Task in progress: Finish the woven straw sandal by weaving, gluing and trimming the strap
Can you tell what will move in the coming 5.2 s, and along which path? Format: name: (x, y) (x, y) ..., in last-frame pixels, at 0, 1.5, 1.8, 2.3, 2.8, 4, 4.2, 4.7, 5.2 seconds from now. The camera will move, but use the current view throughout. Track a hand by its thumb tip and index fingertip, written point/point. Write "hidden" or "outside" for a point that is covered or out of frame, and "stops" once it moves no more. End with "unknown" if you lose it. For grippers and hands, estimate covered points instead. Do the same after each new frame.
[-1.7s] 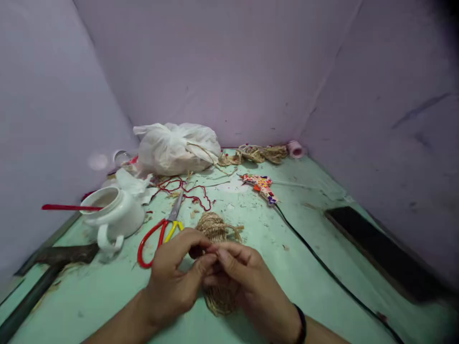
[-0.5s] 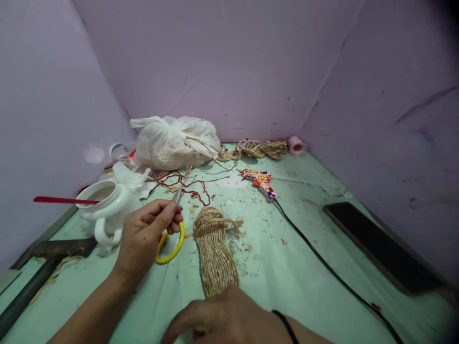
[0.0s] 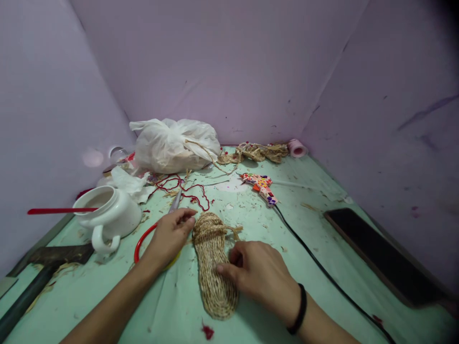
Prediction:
woven straw sandal: (215, 264) (223, 250) (227, 248) (227, 247) (240, 248) (236, 245) (237, 247) (240, 249) (234, 250)
left hand: (197, 219)/(198, 215) (212, 232)/(212, 230) (212, 232)/(215, 230) (217, 226)/(217, 224) (224, 253)/(230, 256) (186, 220)/(188, 235) (192, 213)/(183, 232) (226, 232)/(218, 220) (222, 232)/(220, 220)
right hand: (220, 267)/(234, 273) (231, 238)/(226, 237) (231, 235)/(227, 239) (228, 230)/(223, 231) (232, 228)/(232, 228) (232, 230)/(231, 233) (233, 228)/(232, 236) (231, 231)/(232, 238) (232, 234)/(231, 236)

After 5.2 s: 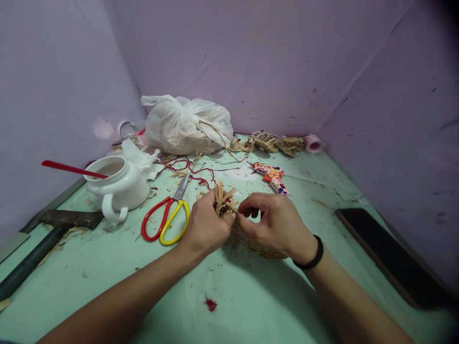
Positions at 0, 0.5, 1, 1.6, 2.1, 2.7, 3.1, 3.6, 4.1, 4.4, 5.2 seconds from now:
woven straw sandal: (244, 232) (244, 235) (249, 237) (248, 236) (245, 238) (250, 237) (247, 234) (252, 237) (253, 235) (251, 236) (246, 234)
left hand: (232, 214)/(230, 202) (230, 215)/(229, 208) (232, 214)/(229, 203) (230, 216)/(230, 206) (229, 216)/(228, 204) (232, 214)/(227, 202) (222, 210)/(221, 207) (232, 221)/(246, 217) (234, 221)/(248, 229) (221, 220)/(228, 229) (230, 218)/(232, 217)

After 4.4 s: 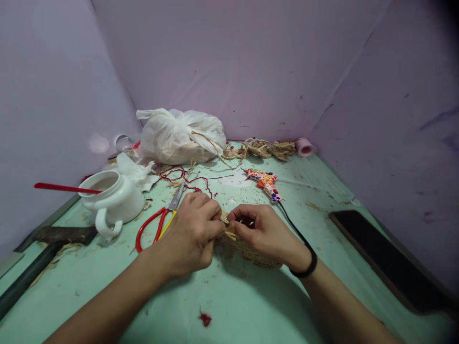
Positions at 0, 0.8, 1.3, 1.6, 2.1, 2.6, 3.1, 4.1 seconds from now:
woven straw sandal: (242, 245) (238, 243) (236, 248) (232, 246) (243, 247) (238, 256) (237, 253) (244, 251)
left hand: (213, 230)/(220, 239) (222, 227)/(224, 226) (222, 226)/(222, 228) (219, 228)/(220, 229) (218, 231)/(221, 233) (211, 241)/(220, 240) (208, 234)/(217, 240) (212, 235)/(222, 241)
right hand: (235, 223)/(230, 229) (235, 228)/(230, 231) (232, 230)/(233, 232) (232, 231)/(232, 233) (232, 223)/(231, 228) (228, 240)/(225, 243) (226, 232)/(221, 242) (236, 228)/(229, 231)

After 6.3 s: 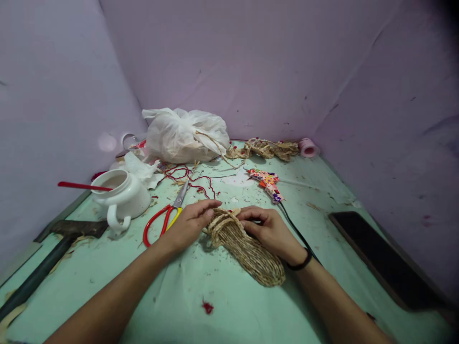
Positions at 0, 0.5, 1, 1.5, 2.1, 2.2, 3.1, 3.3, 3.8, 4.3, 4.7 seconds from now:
woven straw sandal: (245, 248) (243, 252) (245, 261) (244, 265) (243, 266) (242, 266) (235, 263) (235, 265) (232, 269) stops
left hand: (216, 211)/(223, 206) (219, 219)/(223, 217) (222, 239)/(214, 243) (228, 227)/(232, 225) (232, 242)/(234, 238) (227, 228)/(228, 224) (216, 227)/(221, 222) (216, 228)/(221, 222) (215, 225)/(219, 223) stops
right hand: (239, 224)/(237, 225) (242, 226)/(240, 226) (242, 236)/(240, 228) (239, 232)/(233, 227) (237, 238)/(235, 231) (237, 238)/(234, 232) (238, 235)/(233, 227) (239, 235)/(236, 229) (234, 240)/(231, 249) (238, 240)/(231, 245) (239, 241)/(234, 245)

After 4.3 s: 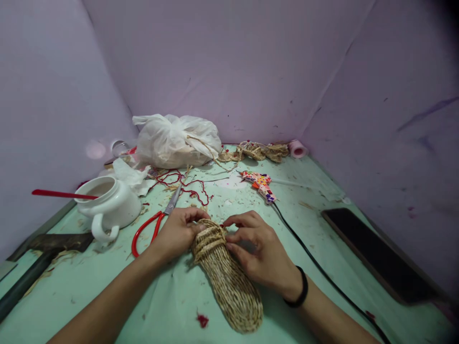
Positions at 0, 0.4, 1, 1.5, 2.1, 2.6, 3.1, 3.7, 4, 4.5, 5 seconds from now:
woven straw sandal: (227, 275) (227, 276) (223, 267) (221, 238) (219, 239) (221, 240) (223, 239) (226, 237) stops
left hand: (210, 227)/(211, 225) (210, 228)/(212, 226) (206, 225)/(206, 221) (202, 215)/(206, 215) (206, 236)/(212, 230) (207, 233)/(213, 231) (213, 234)/(214, 235) (219, 237)/(222, 244) (221, 238)/(223, 243) (211, 228)/(214, 232) (218, 235)/(228, 237)
right hand: (232, 244)/(224, 249) (233, 245)/(227, 249) (224, 250)/(221, 243) (240, 237)/(221, 236) (235, 240)/(218, 242) (236, 240)/(219, 239) (236, 242)/(219, 240) (238, 241)/(223, 238) (238, 239)/(222, 237) (240, 240)/(224, 235) (237, 241)/(231, 242)

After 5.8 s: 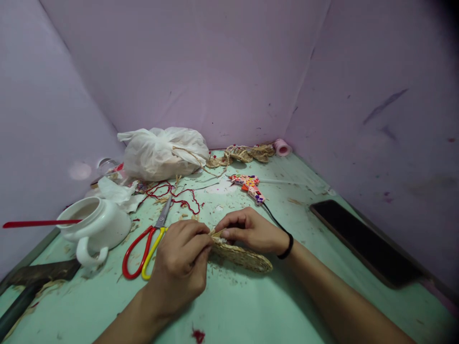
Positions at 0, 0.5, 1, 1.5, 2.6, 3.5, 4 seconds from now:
woven straw sandal: (233, 253) (232, 253) (217, 248) (210, 248) (206, 246) (220, 258) (221, 262)
left hand: (206, 244)/(215, 247) (207, 243)/(216, 245) (208, 242)/(218, 244) (202, 244)/(203, 251) (181, 222)/(184, 230) (203, 232)/(204, 227) (198, 222)/(201, 229)
right hand: (221, 237)/(215, 238) (223, 238)/(222, 242) (223, 242)/(218, 241) (223, 243)/(218, 245) (224, 243)/(218, 244) (218, 235)/(224, 235) (219, 238)/(222, 239)

